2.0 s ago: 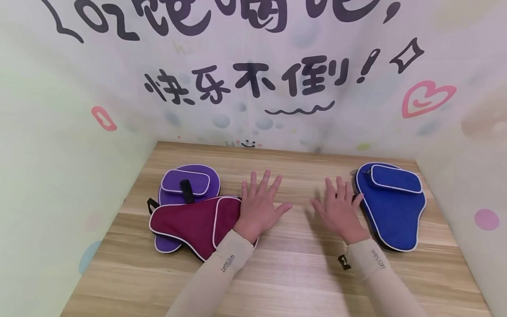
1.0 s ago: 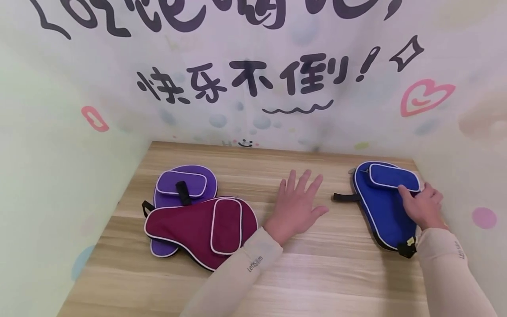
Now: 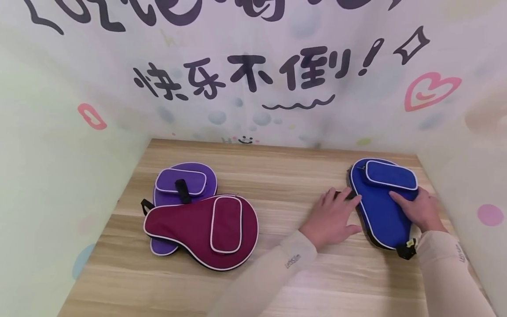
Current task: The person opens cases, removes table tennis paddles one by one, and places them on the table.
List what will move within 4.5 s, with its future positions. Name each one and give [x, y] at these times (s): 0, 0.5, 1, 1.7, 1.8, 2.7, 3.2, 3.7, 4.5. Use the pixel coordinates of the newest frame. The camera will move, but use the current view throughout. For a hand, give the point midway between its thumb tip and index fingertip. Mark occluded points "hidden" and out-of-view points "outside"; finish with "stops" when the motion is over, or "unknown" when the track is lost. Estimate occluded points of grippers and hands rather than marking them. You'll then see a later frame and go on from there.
blue paddle case: [383, 201] [384, 200] [376, 199] [352, 200] [348, 201] [313, 215] [304, 224] stops
left hand: [361, 211] [391, 231] [376, 231] [352, 233] [348, 234] [315, 250] [304, 262] [302, 265] [314, 232]
right hand: [400, 190] [404, 189] [394, 189] [370, 191] [366, 191] [330, 201] [321, 210] [320, 215] [312, 176]

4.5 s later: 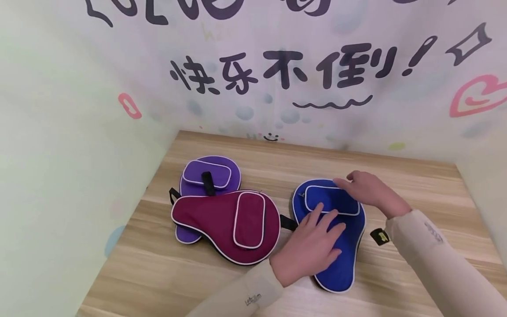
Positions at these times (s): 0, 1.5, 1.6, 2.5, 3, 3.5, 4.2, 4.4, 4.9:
right hand: [341, 180] [291, 197] [291, 197] [304, 181] [316, 180] [321, 178] [346, 187] [350, 190] [362, 204]

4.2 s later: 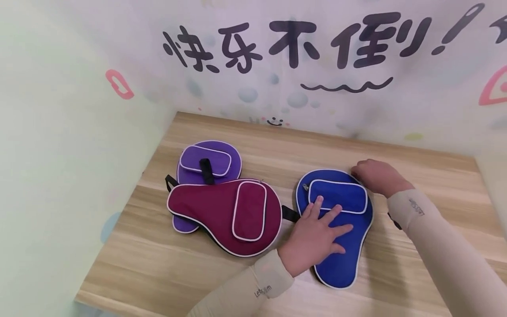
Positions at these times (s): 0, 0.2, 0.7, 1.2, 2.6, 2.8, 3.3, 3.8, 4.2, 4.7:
blue paddle case: [335, 223] [335, 222] [336, 223] [335, 223] [324, 207] [322, 203] stops
left hand: [348, 239] [348, 239] [349, 241] [350, 240] [335, 219] [334, 215] [333, 214] [333, 213] [335, 212] [338, 209]
right hand: [354, 180] [359, 184] [371, 198] [377, 210] [350, 255] [344, 263] [310, 266] [299, 258] [344, 223] [351, 213]

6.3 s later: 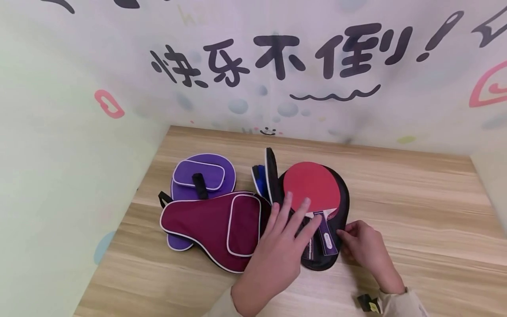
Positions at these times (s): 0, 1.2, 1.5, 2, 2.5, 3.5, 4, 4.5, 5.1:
blue paddle case: [297, 213] [286, 213] stops
red paddle with purple handle: [314, 197] [314, 197] [315, 196] [315, 197] [318, 196] [427, 185] [455, 188] [457, 192] [453, 194]
left hand: [305, 231] [270, 234] [270, 234] unknown
right hand: [340, 233] [342, 226] [329, 222] [319, 227] [328, 225] [435, 216] [459, 216] [463, 217] [457, 221]

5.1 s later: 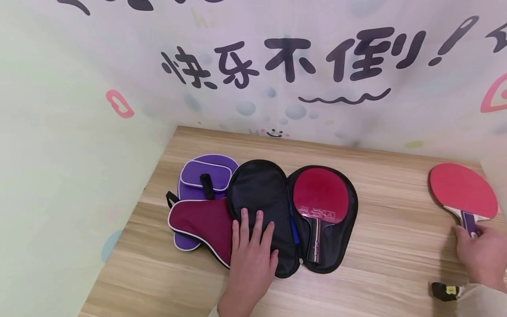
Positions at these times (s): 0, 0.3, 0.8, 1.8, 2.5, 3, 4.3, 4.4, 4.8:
dark red paddle with black handle: [320, 205] [320, 205] [320, 205] [320, 205] [320, 205] [321, 205] [333, 203] [334, 203] [338, 203]
right hand: [467, 227] [466, 229] [463, 221] [346, 221] [321, 235] [315, 236] [345, 233] [346, 232] [353, 230]

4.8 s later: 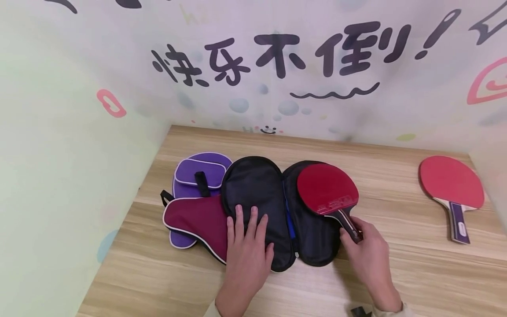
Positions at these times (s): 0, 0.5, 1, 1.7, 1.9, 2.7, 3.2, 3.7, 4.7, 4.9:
dark red paddle with black handle: [331, 197] [355, 193] [422, 183] [463, 187] [464, 189] [462, 189] [465, 191] stops
right hand: [347, 223] [370, 224] [435, 216] [475, 215] [473, 216] [471, 218] [477, 224] unknown

